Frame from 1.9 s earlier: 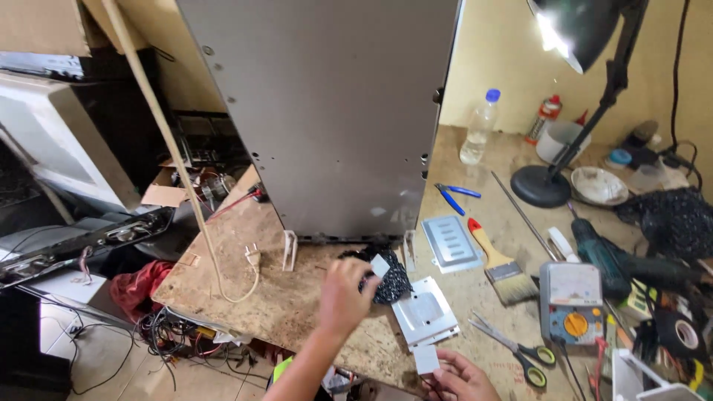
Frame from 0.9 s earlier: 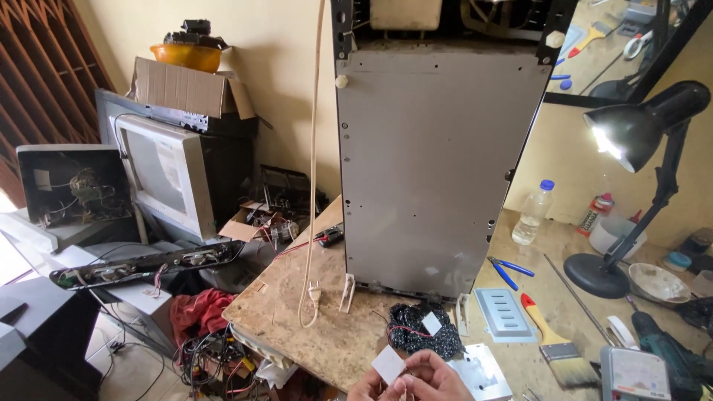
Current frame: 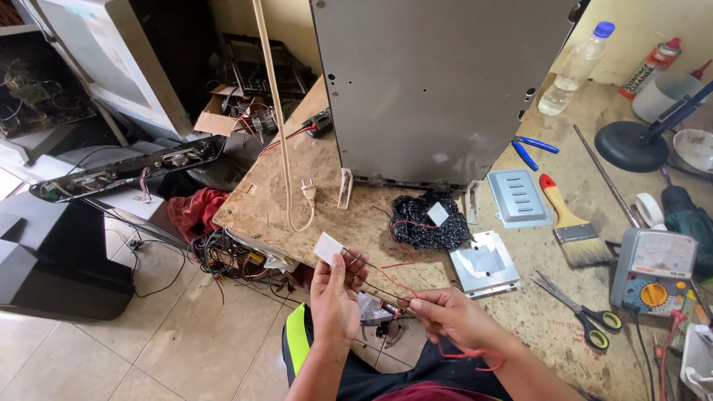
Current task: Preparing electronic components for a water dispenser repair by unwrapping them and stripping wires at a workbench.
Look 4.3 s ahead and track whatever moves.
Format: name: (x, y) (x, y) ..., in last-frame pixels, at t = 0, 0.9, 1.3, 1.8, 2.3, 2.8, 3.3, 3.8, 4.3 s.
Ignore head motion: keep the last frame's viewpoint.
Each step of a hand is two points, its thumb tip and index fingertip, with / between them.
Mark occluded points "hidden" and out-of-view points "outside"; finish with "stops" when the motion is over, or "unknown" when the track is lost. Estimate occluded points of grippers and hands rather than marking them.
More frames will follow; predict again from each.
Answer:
white square Peltier module with long red and black wires: (329, 248) (442, 297) (424, 301) (401, 306) (400, 281) (379, 336) (382, 321) (429, 306) (428, 238)
left hand: (336, 257)/(342, 249) (378, 303)/(370, 286) (410, 283)/(419, 276) (374, 311)/(383, 323) (381, 310)/(389, 314) (394, 264)/(408, 268) (381, 270)/(393, 269) (440, 211)/(454, 207) (460, 79)/(465, 78)
right hand: (411, 302)/(395, 309) (436, 279)/(427, 286) (410, 283)/(401, 290) (438, 303)/(436, 303) (432, 269)/(425, 266) (457, 235)/(447, 230) (496, 228)/(487, 222) (492, 195)/(479, 183) (480, 36)/(463, 41)

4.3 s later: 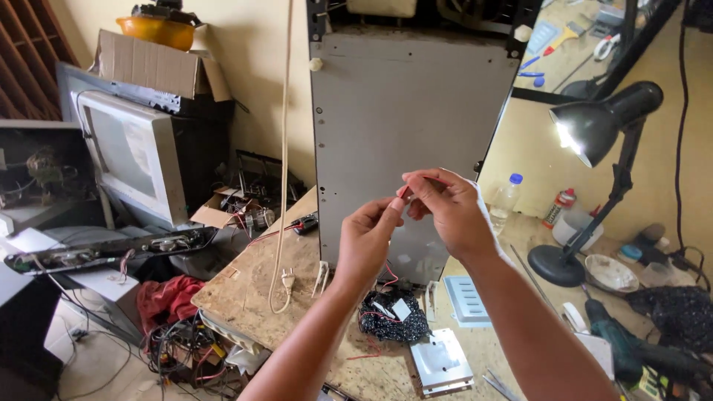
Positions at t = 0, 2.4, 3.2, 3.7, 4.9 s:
white square Peltier module with long red and black wires: (381, 309) (404, 202) (370, 327) (362, 332) (366, 328)
left hand: (402, 200)/(407, 200) (382, 211)/(393, 213) (392, 214)/(401, 217) (397, 217)/(397, 219) (394, 215)/(395, 215)
right hand: (411, 179)/(403, 179) (519, 305)/(513, 299) (425, 210)/(424, 208) (423, 220)/(417, 222) (420, 223)/(418, 219)

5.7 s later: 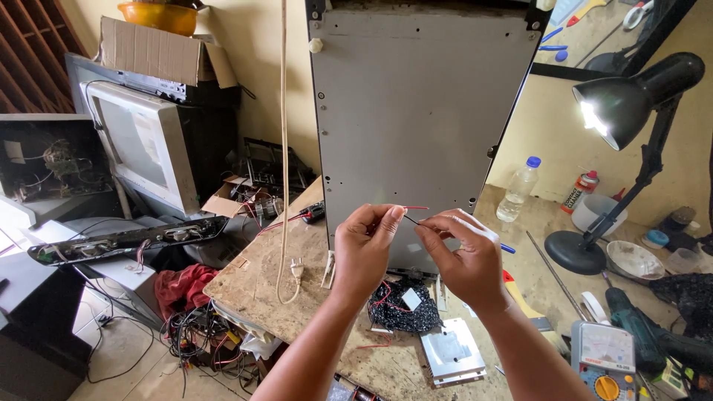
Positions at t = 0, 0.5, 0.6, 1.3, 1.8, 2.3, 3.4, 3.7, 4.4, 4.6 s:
white square Peltier module with long red and black wires: (381, 330) (414, 211) (413, 213) (362, 340) (353, 328) (357, 341) (362, 319) (373, 321) (354, 261) (356, 266)
left hand: (402, 208)/(405, 212) (402, 210)/(403, 213) (403, 211)/(404, 214) (391, 206)/(396, 210) (389, 210)/(391, 213) (382, 213)/(381, 211) (378, 208)/(379, 203) (370, 181)/(372, 175) (284, 196)/(288, 197) (291, 213)/(300, 214)
right hand: (421, 231)/(420, 226) (424, 226)/(423, 229) (425, 226)/(422, 227) (410, 238)/(417, 210) (402, 217)/(402, 202) (411, 207)/(409, 189) (401, 228)/(399, 208) (366, 300)/(361, 292) (409, 302)/(412, 310) (415, 303)/(413, 294)

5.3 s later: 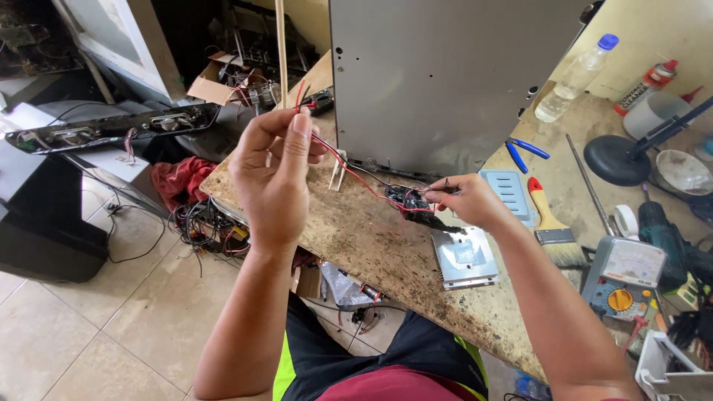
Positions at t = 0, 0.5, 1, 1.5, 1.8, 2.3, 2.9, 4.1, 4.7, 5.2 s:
white square Peltier module with long red and black wires: (373, 187) (479, 185) (511, 262) (514, 265) (495, 297) (473, 312) (472, 288) (467, 301) (467, 288) (426, 297)
white square Peltier module with thin red and black wires: (430, 200) (524, 209) (539, 260) (515, 248) (528, 262) stops
crumpled black speckled cloth: (417, 207) (417, 224) stops
left hand: (299, 120)/(308, 119) (360, 139)/(362, 138) (401, 183)/(401, 183) (363, 169)/(363, 171) (325, 153)/(326, 155) (323, 153)/(326, 155) (335, 161)/(338, 163) (375, 199)/(373, 194) (398, 217)/(396, 213) (403, 224)/(403, 222)
right hand: (428, 202)/(426, 192) (525, 206)/(522, 197) (540, 243)/(536, 240) (519, 261)/(514, 243) (486, 284)/(467, 283) (460, 323)/(450, 312) (463, 294)/(454, 291) (459, 299)/(461, 287) (451, 239)/(450, 236) (423, 221)/(422, 223)

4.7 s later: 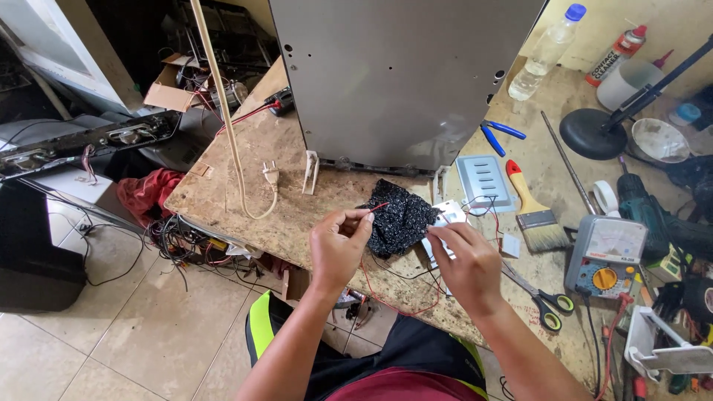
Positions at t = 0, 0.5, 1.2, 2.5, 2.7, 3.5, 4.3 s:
white square Peltier module with long red and black wires: (448, 285) (408, 298) (457, 285) (426, 281) (426, 283) (438, 284) (457, 284)
left hand: (371, 219)/(369, 214) (378, 224)/(379, 221) (355, 215)/(353, 213) (331, 223)/(322, 214) (330, 222)/(322, 214) (337, 224)/(331, 215) (346, 227)/(337, 217)
right hand: (429, 235)/(427, 232) (397, 220)/(397, 222) (475, 280)/(469, 274) outside outside outside outside

